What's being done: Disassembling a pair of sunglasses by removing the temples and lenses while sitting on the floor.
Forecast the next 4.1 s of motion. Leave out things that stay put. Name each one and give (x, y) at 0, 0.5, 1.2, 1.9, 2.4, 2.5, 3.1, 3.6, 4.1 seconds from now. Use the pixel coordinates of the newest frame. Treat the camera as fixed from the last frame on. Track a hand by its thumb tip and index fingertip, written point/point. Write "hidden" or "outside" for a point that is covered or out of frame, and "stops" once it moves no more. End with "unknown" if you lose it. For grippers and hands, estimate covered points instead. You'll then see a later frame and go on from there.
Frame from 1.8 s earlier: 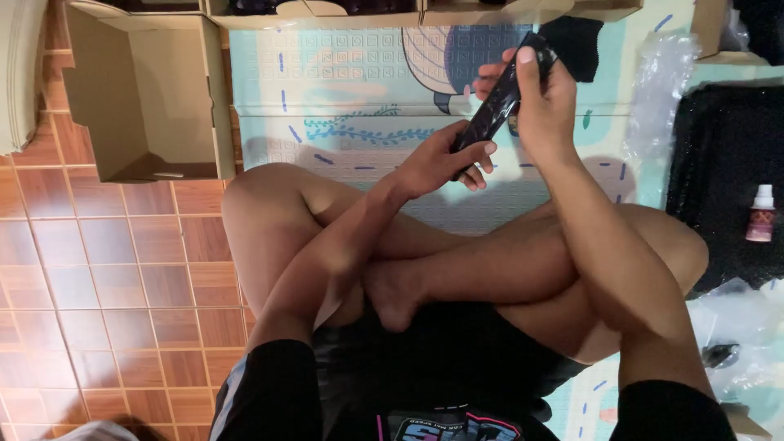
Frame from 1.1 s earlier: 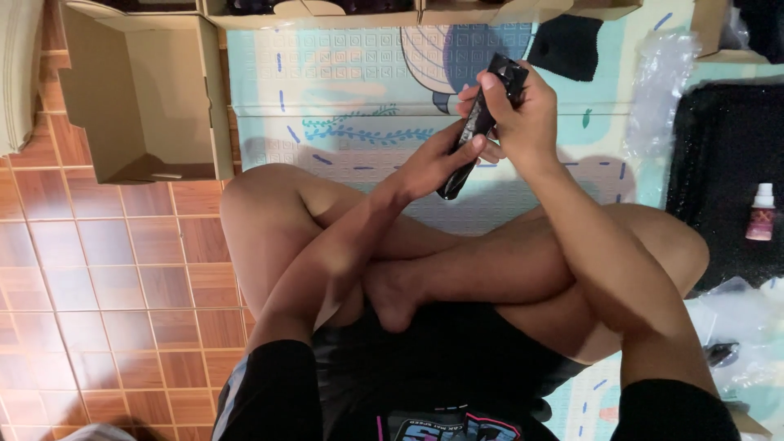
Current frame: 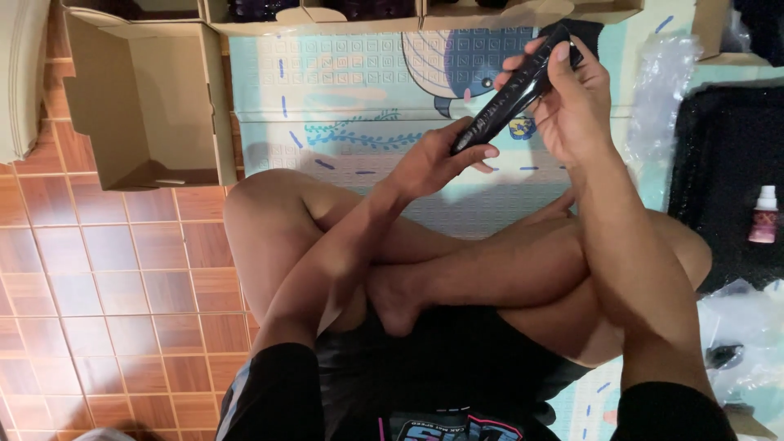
black glossy sunglasses pouch: (514, 93) (478, 124) (477, 119) (499, 104) (473, 102) (475, 101) (490, 108) (520, 102) (466, 133)
left hand: (495, 153)/(480, 149) (485, 149)/(491, 140) (489, 153)/(496, 138) (479, 190)/(489, 126) (464, 141)/(454, 122) (462, 141)/(454, 120) (475, 158)/(468, 129) (422, 110)/(436, 112) (473, 148)/(472, 148)
right hand: (559, 49)/(530, 54) (515, 72)/(484, 75) (482, 100)/(468, 92) (528, 68)/(510, 60) (499, 80)/(514, 67) (514, 74)/(512, 77) (528, 64)/(535, 65) (585, 41)/(589, 49) (511, 76)/(515, 64)

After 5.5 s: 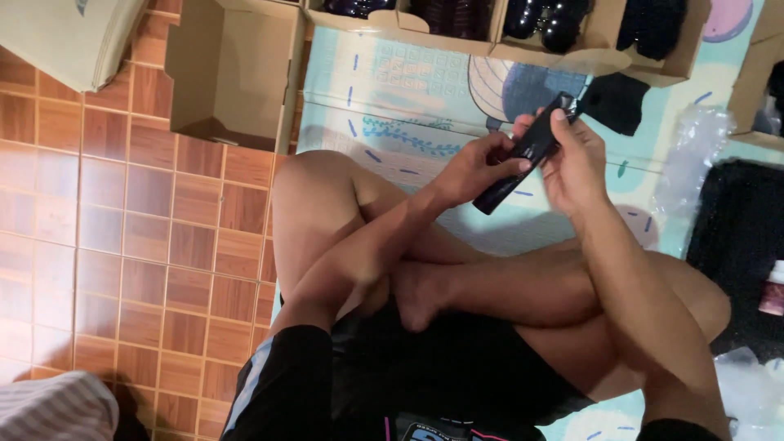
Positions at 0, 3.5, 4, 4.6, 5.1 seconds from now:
left hand: (529, 169)/(518, 155) outside unknown
right hand: (557, 112)/(540, 112) (439, 116)/(464, 93) (435, 119)/(462, 98) (432, 126)/(463, 104) (673, 62)/(627, 63)

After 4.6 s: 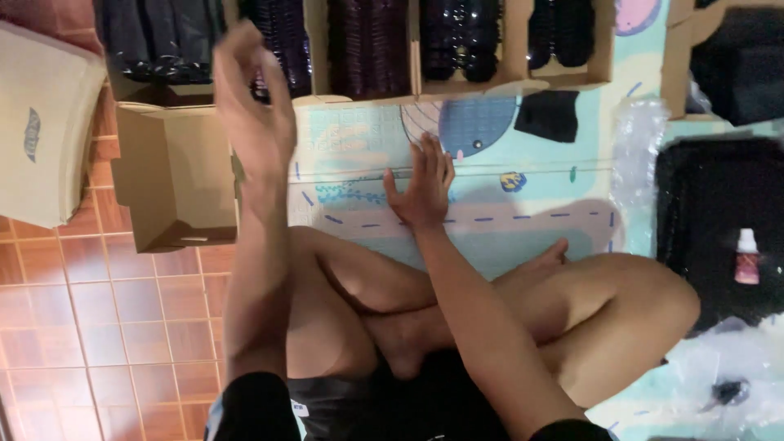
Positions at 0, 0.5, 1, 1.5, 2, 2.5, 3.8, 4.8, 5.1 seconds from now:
dark rectangular sunglasses: hidden hidden (569, 53) (614, 28) (479, 173) (450, 188) (429, 203) (442, 214) (440, 218)
left hand: (265, 59)/(257, 30) (396, 163)/(400, 151) (405, 142)/(416, 130) (416, 141)/(428, 140) (423, 158)/(439, 158) (424, 201)/(424, 179) (425, 210)/(418, 192) (438, 220)/(435, 208) (436, 223)/(435, 213)
right hand: (388, 171)/(411, 145) (589, 85)/(549, 87) (567, 56)/(562, 51) (612, 30)/(623, 35) (489, 188)/(487, 177) (462, 205)/(471, 174) (469, 209)/(459, 185) (454, 221)/(467, 193) (458, 223)/(468, 199)

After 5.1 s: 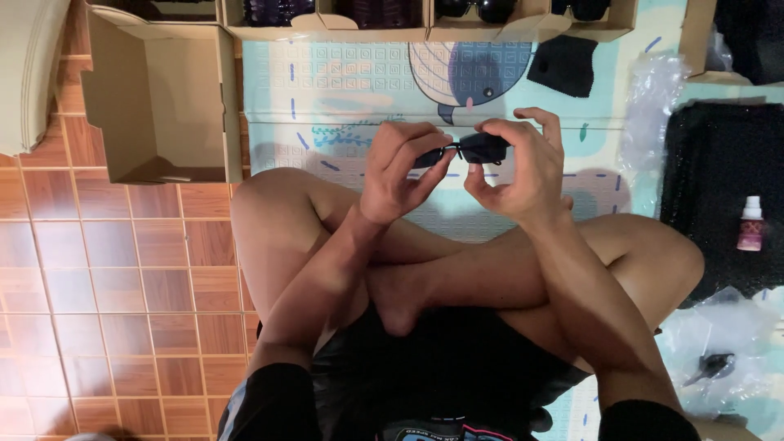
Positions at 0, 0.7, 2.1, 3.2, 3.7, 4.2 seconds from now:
dark rectangular sunglasses: (456, 148) (450, 151) (471, 134) (460, 134) (460, 199) (457, 221)
left hand: (451, 153)/(451, 138) (444, 156)/(445, 141) (427, 159)/(420, 117) (393, 116)/(415, 106) (401, 173)/(434, 171) (398, 223)/(446, 210)
right hand: (474, 157)/(487, 127) (470, 165)/(472, 125) (506, 134)/(505, 107) (491, 171)/(501, 123) (499, 245)/(469, 190) (504, 255)/(469, 210)

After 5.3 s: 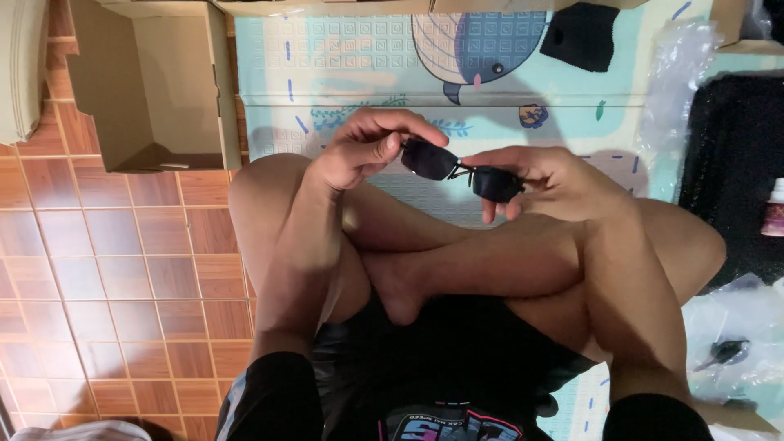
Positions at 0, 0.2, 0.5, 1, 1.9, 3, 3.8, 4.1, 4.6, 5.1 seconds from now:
dark rectangular sunglasses: (463, 169) (464, 162) (467, 153) (475, 163) (501, 119) (455, 107) (469, 101) (484, 99) (494, 123) (482, 120)
left hand: (399, 132)/(436, 126) (392, 134)/(434, 130) (393, 146)/(446, 130) (411, 202)/(466, 150) (445, 159)/(458, 122) (436, 120)/(402, 71) (437, 117)/(411, 74) (438, 123)/(427, 94) (448, 152)/(438, 161) (442, 137)/(449, 95)
right hand: (503, 217)/(466, 166) (503, 214)/(482, 153) (518, 180)/(517, 131) (530, 161)/(523, 124) (561, 98)/(551, 70) (492, 136)/(517, 109) (510, 123)/(533, 97) (532, 104)/(548, 79) (535, 90)/(528, 109) (507, 107)/(497, 131)

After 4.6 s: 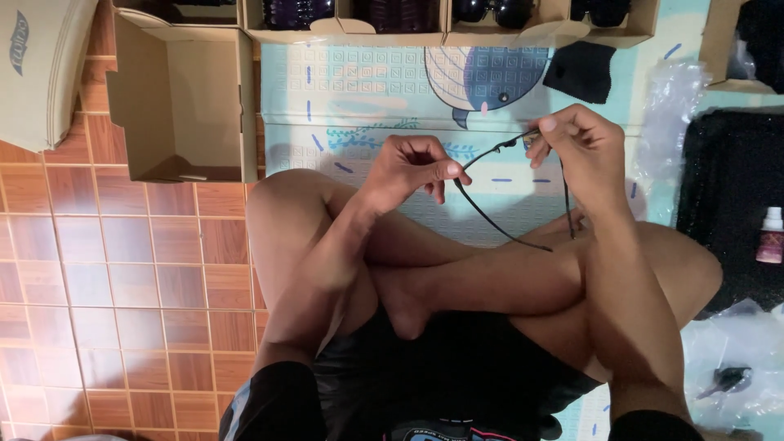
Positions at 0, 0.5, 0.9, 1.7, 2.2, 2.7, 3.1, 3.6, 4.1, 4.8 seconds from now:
dark rectangular sunglasses: (505, 146) (494, 143) (465, 135) (513, 139) (514, 135) (518, 124) (474, 146) (511, 124) (489, 123) (504, 146)
left hand: (462, 171)/(452, 178) (457, 157)/(465, 118) (429, 124)/(426, 108) (477, 177)/(476, 166) (473, 176)/(470, 168) (487, 179)/(488, 155) (456, 149)/(460, 172) (479, 173)/(485, 147) (463, 154)/(466, 161) (479, 178)/(476, 184)
right hand: (543, 117)/(536, 134) (517, 132)/(506, 153) (512, 132)/(494, 154) (489, 172)/(498, 140) (509, 152)/(503, 166) (517, 137)/(503, 141) (481, 161)/(478, 161) (510, 142)/(508, 143) (476, 169)/(485, 142) (521, 126)/(525, 127)

